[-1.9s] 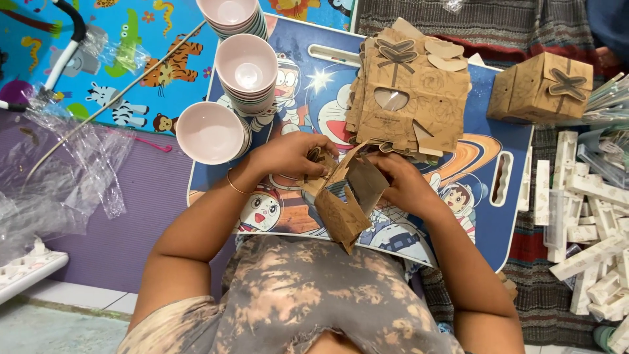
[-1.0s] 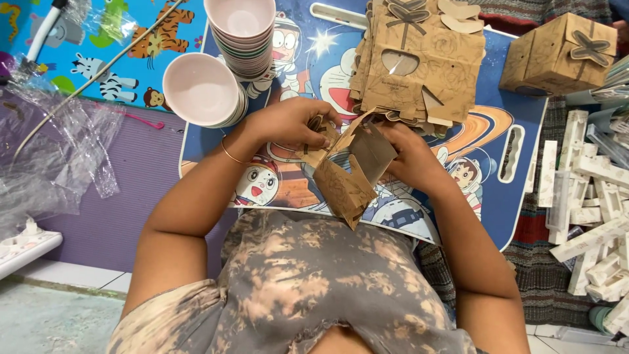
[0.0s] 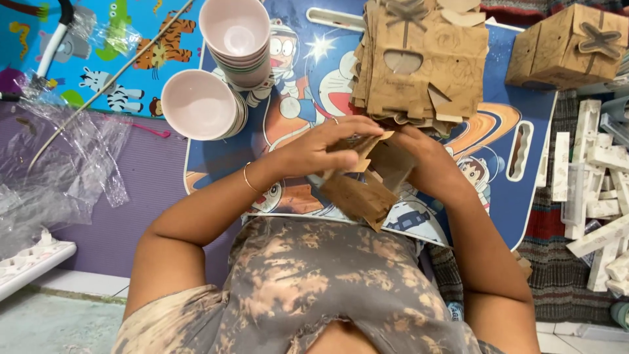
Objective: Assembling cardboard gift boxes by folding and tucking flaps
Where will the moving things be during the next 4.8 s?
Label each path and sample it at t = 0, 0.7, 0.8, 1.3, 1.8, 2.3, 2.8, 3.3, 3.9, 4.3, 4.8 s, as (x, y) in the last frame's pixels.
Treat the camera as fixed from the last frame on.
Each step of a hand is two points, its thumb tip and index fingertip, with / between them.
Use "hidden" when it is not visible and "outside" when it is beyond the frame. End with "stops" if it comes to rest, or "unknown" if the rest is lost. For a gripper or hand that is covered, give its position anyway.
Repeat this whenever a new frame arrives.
left hand: (363, 167)/(384, 132) (335, 205)/(378, 133) (329, 203)/(377, 133) (325, 202)/(370, 133) (329, 193)/(372, 130) (332, 192)/(374, 129) stops
right hand: (400, 170)/(386, 141) (389, 153)/(384, 142) (386, 147)/(383, 141) (391, 169)/(377, 146) (392, 164)/(381, 139) stops

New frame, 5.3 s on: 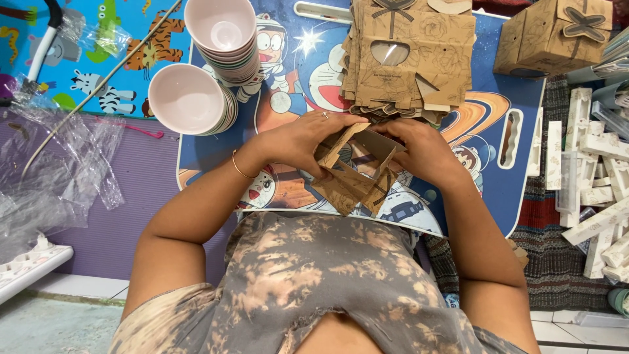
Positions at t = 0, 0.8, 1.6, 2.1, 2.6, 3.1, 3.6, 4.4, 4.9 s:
right hand: (385, 154)/(377, 131) (385, 153)/(376, 131) (374, 154)/(372, 131) (377, 135)/(373, 128) (391, 126)/(383, 131) (380, 135)/(382, 131) stops

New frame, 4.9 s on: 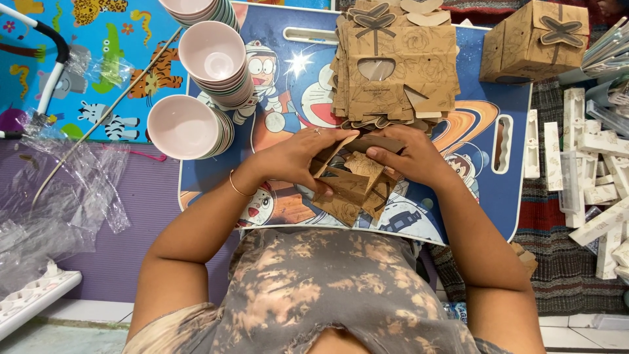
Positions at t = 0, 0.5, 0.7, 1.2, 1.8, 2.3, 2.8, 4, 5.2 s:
brown cardboard gift box: (353, 179) (353, 178) (352, 178) (352, 178) (352, 180) (346, 176) (347, 175) (344, 167) (341, 168)
left hand: (329, 200)/(355, 131) (330, 201)/(354, 134) (329, 201)/(355, 131) (329, 201)/(356, 130) (329, 202)/(354, 131) (328, 201)/(356, 131) (328, 202)/(355, 131) outside (241, 342)/(238, 336)
right hand: (367, 150)/(374, 146) (368, 149)/(377, 147) (369, 149)/(378, 147) (371, 149)/(377, 147) (391, 164)/(383, 148) (342, 195)/(345, 177) (335, 198)/(343, 169) (338, 192)/(341, 160) (339, 187)/(344, 165)

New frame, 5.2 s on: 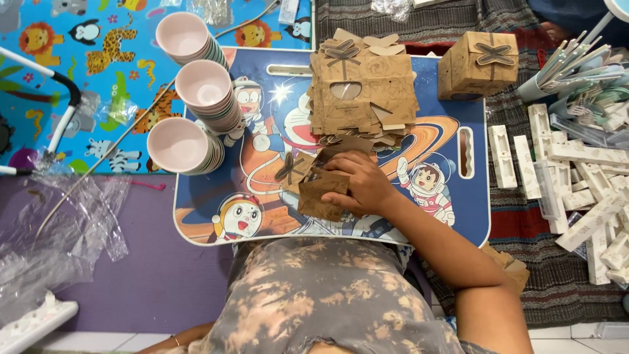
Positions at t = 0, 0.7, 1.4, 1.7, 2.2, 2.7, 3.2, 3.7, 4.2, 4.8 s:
left hand: outside (250, 313)/(239, 316) (310, 221)/(312, 143) (318, 216)/(320, 153) (313, 224)/(318, 144) (318, 209)/(315, 140) (319, 209)/(314, 138) (317, 209)/(314, 143) (314, 215)/(318, 147) (315, 216)/(319, 149)
right hand: (322, 197)/(327, 178) (320, 195)/(325, 176) (310, 206)/(319, 199) (312, 212)/(321, 199) (352, 166)/(352, 163) (354, 187)/(347, 170) (339, 201)/(330, 176) (342, 176)/(322, 155) (334, 179)/(327, 174) (339, 203)/(313, 192)

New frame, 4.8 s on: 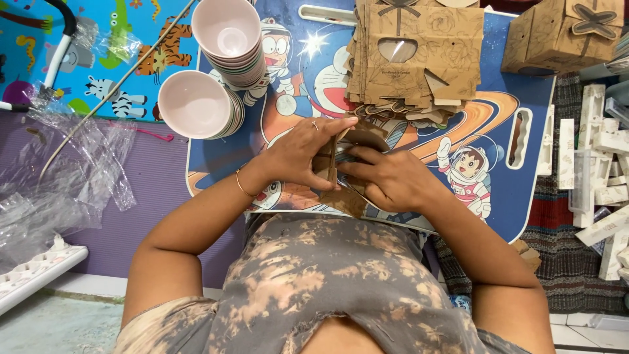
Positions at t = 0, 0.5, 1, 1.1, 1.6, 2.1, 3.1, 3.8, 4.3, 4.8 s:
brown cardboard gift box: (352, 167) (357, 167) (359, 159) (359, 157) (359, 150) (361, 155) (355, 161) (355, 152) stops
left hand: (339, 194)/(355, 118) (339, 190)/(352, 112) (342, 186)/(351, 107) (341, 186)/(350, 107) (343, 187)/(351, 107) (344, 188)/(348, 104) (343, 183)/(350, 108) stops
right hand: (369, 182)/(340, 167) (369, 170)/(355, 154) (400, 163)/(394, 153) (398, 163)/(390, 152) (390, 144)/(381, 151) (392, 151)/(379, 145) (378, 193)/(357, 175) (361, 171)/(350, 158) (368, 167)/(363, 143) (369, 175)/(361, 165)

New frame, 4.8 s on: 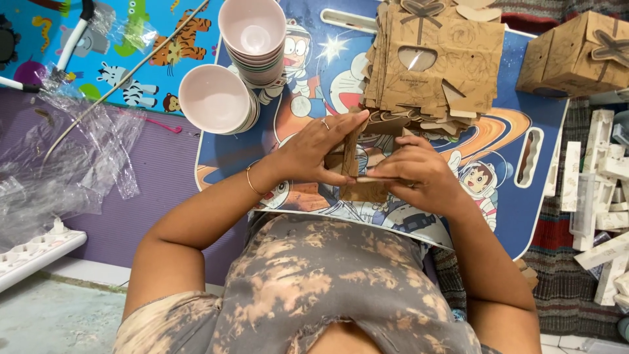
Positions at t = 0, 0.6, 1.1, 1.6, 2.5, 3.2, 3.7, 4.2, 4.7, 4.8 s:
left hand: (354, 188)/(367, 114) (353, 193)/(369, 114) (352, 188)/(369, 116) (354, 186)/(365, 113) (358, 177)/(355, 168) (358, 184)/(351, 160) (359, 168)/(369, 172) (363, 174)/(361, 167) (364, 171)/(360, 168) (364, 177)/(361, 173)
right hand: (378, 182)/(372, 172) (377, 180)/(365, 172) (374, 180)/(361, 175) (368, 195)/(358, 174) (383, 181)/(376, 177) (362, 194)/(366, 177) (369, 177)/(376, 177) (366, 177)/(370, 174) (368, 179)/(371, 177) (371, 179)/(376, 174)

